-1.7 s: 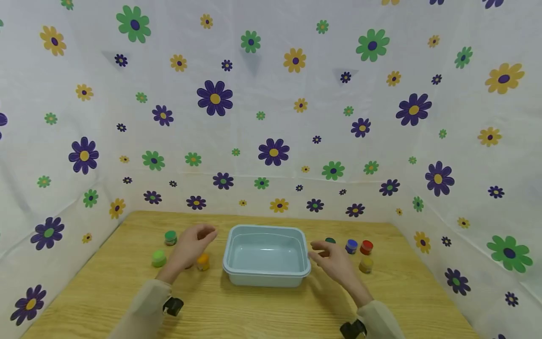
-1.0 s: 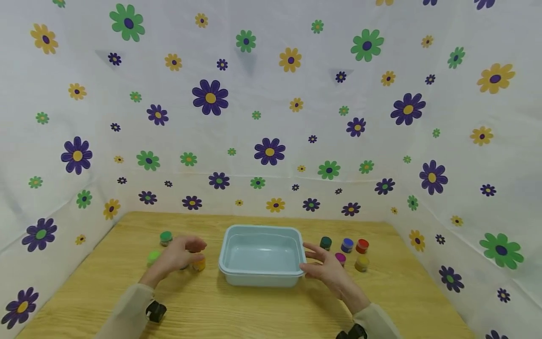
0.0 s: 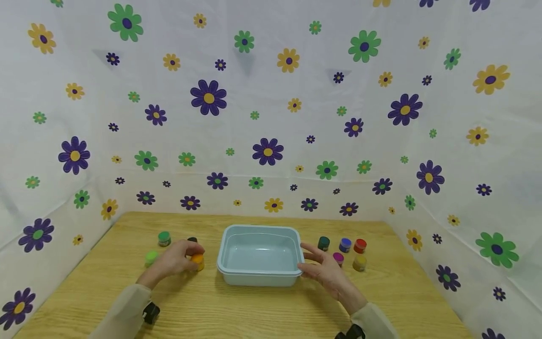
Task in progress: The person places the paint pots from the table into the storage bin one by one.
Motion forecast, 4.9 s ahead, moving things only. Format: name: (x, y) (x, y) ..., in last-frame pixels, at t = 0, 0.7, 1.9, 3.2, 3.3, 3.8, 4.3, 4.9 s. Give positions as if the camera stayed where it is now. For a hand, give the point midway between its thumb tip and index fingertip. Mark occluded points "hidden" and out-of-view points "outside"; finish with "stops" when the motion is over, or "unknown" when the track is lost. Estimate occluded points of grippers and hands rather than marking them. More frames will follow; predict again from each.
orange paint pot: (197, 262) (202, 245) (224, 234) (263, 240) (265, 241) (274, 244) (275, 252) (274, 253)
left hand: (206, 256) (210, 240) (232, 228) (268, 238) (270, 239) (278, 243) (279, 251) (277, 253)

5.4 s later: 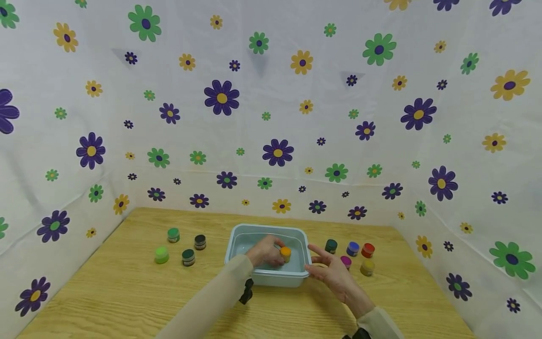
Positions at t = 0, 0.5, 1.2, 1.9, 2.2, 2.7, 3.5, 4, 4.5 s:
left hand: (286, 254) (287, 251) (290, 249) (278, 238) (265, 233) (244, 227) (211, 236) (200, 246) (197, 253)

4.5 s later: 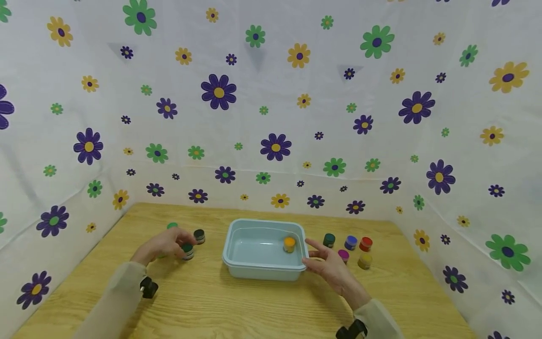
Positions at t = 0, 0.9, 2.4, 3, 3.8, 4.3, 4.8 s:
dark green paint pot: (188, 250) (199, 235) (258, 230) (269, 242) (279, 252) (284, 252) (285, 255)
left hand: (196, 248) (207, 233) (262, 228) (274, 241) (282, 251) (287, 251) (289, 253)

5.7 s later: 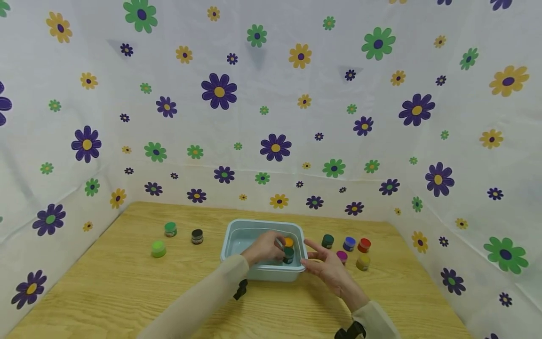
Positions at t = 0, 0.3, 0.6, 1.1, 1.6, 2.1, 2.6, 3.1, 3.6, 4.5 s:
black paint pot: (197, 236) (197, 236) (197, 236) (197, 236) (197, 236) (197, 236) (197, 236) (197, 236) (198, 237) (203, 227)
left hand: (286, 249) (285, 245) (280, 237) (263, 232) (242, 226) (223, 222) (210, 220) (207, 227) (205, 234) (210, 224)

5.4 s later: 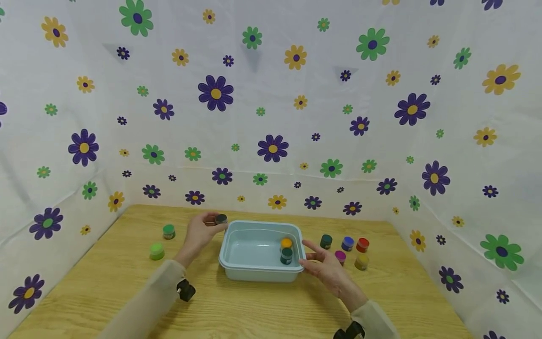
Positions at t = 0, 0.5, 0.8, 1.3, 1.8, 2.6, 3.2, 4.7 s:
black paint pot: (221, 221) (235, 221) (245, 226) (257, 237) (265, 245) (270, 249) (270, 251) (275, 246)
left hand: (226, 218) (241, 219) (250, 225) (262, 234) (269, 244) (275, 247) (273, 250) (274, 239)

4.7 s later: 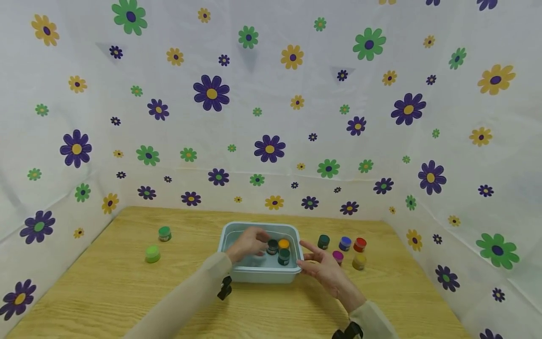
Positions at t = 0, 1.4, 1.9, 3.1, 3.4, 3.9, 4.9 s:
lime green paint pot: (152, 253) (152, 253) (152, 253) (154, 253) (159, 252) (168, 241) (208, 229)
left hand: (271, 240) (227, 221) (199, 230) (165, 253) (170, 249) (180, 236) (216, 224)

